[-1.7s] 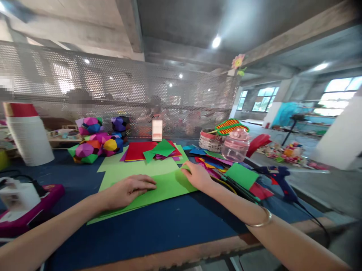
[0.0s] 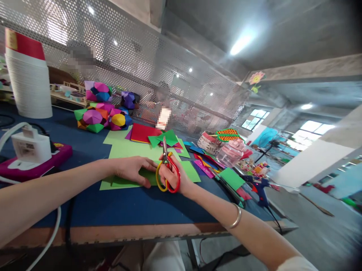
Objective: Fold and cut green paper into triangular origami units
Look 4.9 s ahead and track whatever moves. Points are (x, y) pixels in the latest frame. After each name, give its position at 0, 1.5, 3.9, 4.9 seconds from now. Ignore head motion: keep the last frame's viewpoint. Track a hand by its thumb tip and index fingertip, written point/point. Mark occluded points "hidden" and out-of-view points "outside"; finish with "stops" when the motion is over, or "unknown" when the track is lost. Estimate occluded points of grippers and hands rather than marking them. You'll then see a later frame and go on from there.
bright green paper: (152, 175) (157, 175) hidden (137, 178)
red and yellow scissors: (167, 167) (206, 170) (123, 171) (145, 171)
right hand: (158, 166)/(161, 161) (198, 166)/(200, 164) (121, 162)/(119, 163) (141, 161)/(142, 163)

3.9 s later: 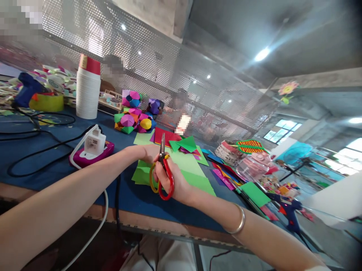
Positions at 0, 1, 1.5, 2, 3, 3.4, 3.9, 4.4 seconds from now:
bright green paper: hidden (162, 178) (164, 177) (166, 177) (177, 177) (181, 179) (183, 181) (174, 185)
red and yellow scissors: (162, 170) (177, 173) (181, 175) (185, 178) (241, 192) stops
black and teal utility knife: (253, 206) (253, 206) (253, 206) (253, 206) (253, 202) (236, 197) (248, 189) (261, 218)
right hand: (157, 162)/(155, 163) (171, 164)/(169, 165) unknown

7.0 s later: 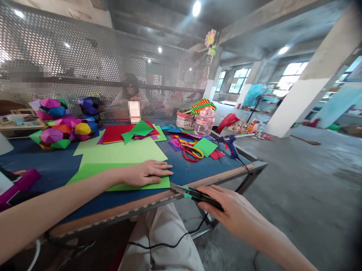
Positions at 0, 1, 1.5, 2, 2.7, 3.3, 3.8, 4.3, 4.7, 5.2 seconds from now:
bright green paper: (119, 177) (115, 176) (114, 177) (122, 192) (122, 194) (121, 195) (120, 195) (122, 194) (124, 193) (144, 180)
black and teal utility knife: (199, 196) (185, 209) (183, 205) (198, 192) (191, 196) (185, 209) (175, 204) (164, 207) (166, 205) (179, 193)
left hand: (163, 180)/(174, 174) (162, 180)/(174, 175) (164, 179)/(174, 173) (167, 176)/(176, 167) unknown
right hand: (201, 202)/(193, 193) (189, 215)/(178, 195) (188, 212)/(178, 193) (201, 197)/(189, 182) (196, 204)/(184, 186) (186, 210)/(175, 193) (179, 210)/(168, 193) (170, 215)/(159, 196) (171, 211)/(162, 193) (182, 197)/(173, 183)

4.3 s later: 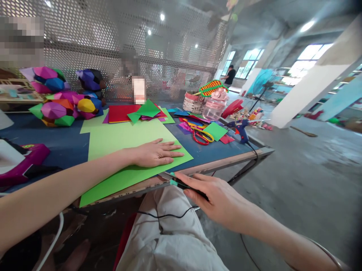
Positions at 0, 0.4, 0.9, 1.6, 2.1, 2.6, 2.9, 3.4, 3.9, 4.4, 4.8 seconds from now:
bright green paper: (137, 171) (138, 171) (156, 159) (156, 161) stops
black and teal utility knife: (182, 184) (184, 182) (196, 172) (191, 178) (188, 181) (177, 185) (173, 186) (164, 191) (156, 198) (149, 201) (143, 202)
right hand: (189, 191)/(176, 174) (189, 188)/(178, 171) (199, 176)/(188, 163) (196, 182)/(184, 167) (192, 187)/(181, 170) (185, 191)/(174, 174) (180, 194)/(169, 175) (171, 197)/(160, 179) (164, 203)/(152, 182) (157, 206)/(145, 186) (152, 208)/(140, 187)

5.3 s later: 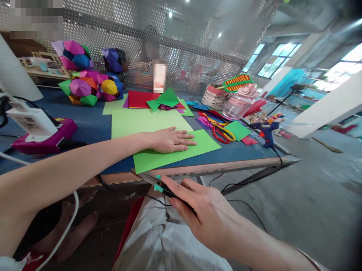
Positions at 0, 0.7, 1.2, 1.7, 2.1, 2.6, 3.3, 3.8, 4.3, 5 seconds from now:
bright green paper: (175, 154) (173, 153) (175, 151) (175, 148) (176, 148) (177, 148) (178, 124) (176, 120) (174, 119) (159, 123)
bright green paper strip: hidden hidden hidden hidden hidden hidden hidden (177, 143) (130, 125) (158, 141)
black and teal utility knife: (166, 190) (212, 190) (225, 133) (232, 130) (234, 132) (237, 135) stops
left hand: (187, 149)/(196, 144) (188, 149)/(198, 143) (188, 154)/(183, 124) (179, 156)/(177, 122) (179, 156)/(171, 136) (175, 154)/(167, 133) (169, 117)/(169, 110) (178, 136)/(178, 135) (175, 134)/(172, 130) (154, 131)/(172, 122)
right hand: (173, 196)/(161, 174) (224, 198)/(205, 173) (226, 134)/(223, 125) (231, 132)/(232, 124) (222, 126)/(221, 118) (189, 149)/(182, 132) (177, 115)/(176, 111) (186, 110)/(182, 109) (187, 108)/(181, 110) (184, 107)/(177, 109)

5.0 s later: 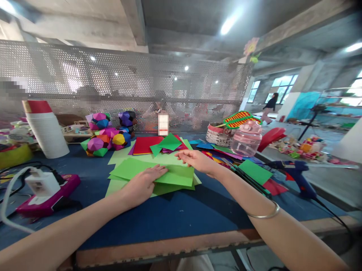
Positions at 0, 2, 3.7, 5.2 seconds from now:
bright green paper: (156, 172) (172, 195) (176, 197) (176, 201)
right hand: (179, 155)/(174, 157) (180, 192)/(185, 200) (180, 202)/(187, 200) (178, 208)/(179, 192)

